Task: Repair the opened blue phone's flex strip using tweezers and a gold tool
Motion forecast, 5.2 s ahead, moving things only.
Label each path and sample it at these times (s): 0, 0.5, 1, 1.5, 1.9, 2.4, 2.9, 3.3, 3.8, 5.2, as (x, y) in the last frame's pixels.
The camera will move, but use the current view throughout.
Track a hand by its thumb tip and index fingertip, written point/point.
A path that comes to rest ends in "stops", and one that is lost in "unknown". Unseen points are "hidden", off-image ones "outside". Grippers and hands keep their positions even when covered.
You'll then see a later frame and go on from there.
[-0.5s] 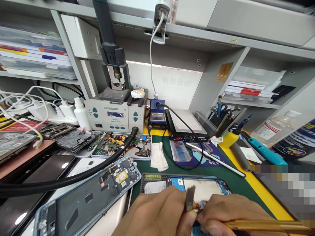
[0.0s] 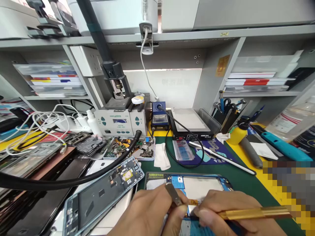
metal tweezers: hidden (175, 196) (175, 197) (175, 199) (179, 205) (185, 212) (186, 210) (192, 215) (189, 211) (184, 208)
gold-handled knife tool: hidden (237, 209) (233, 199) (233, 199) (236, 199) (233, 199) (235, 199) (234, 199) (234, 201) (234, 197)

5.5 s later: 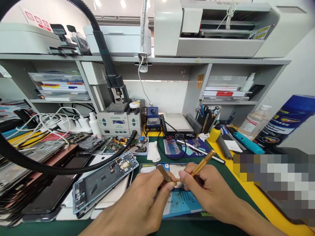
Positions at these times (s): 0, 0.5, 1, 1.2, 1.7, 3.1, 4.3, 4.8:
left hand: (170, 187)/(181, 185) (169, 186)/(179, 185) (169, 184)/(175, 187) (170, 181)/(174, 185) (168, 184)/(175, 187) (168, 186)/(178, 185) stops
right hand: (180, 171)/(191, 192) (180, 172)/(194, 193) (179, 169)/(190, 187) (180, 169)/(190, 188) (178, 172)/(187, 189) (178, 172)/(183, 190) (178, 176)/(176, 189) (178, 177)/(177, 189)

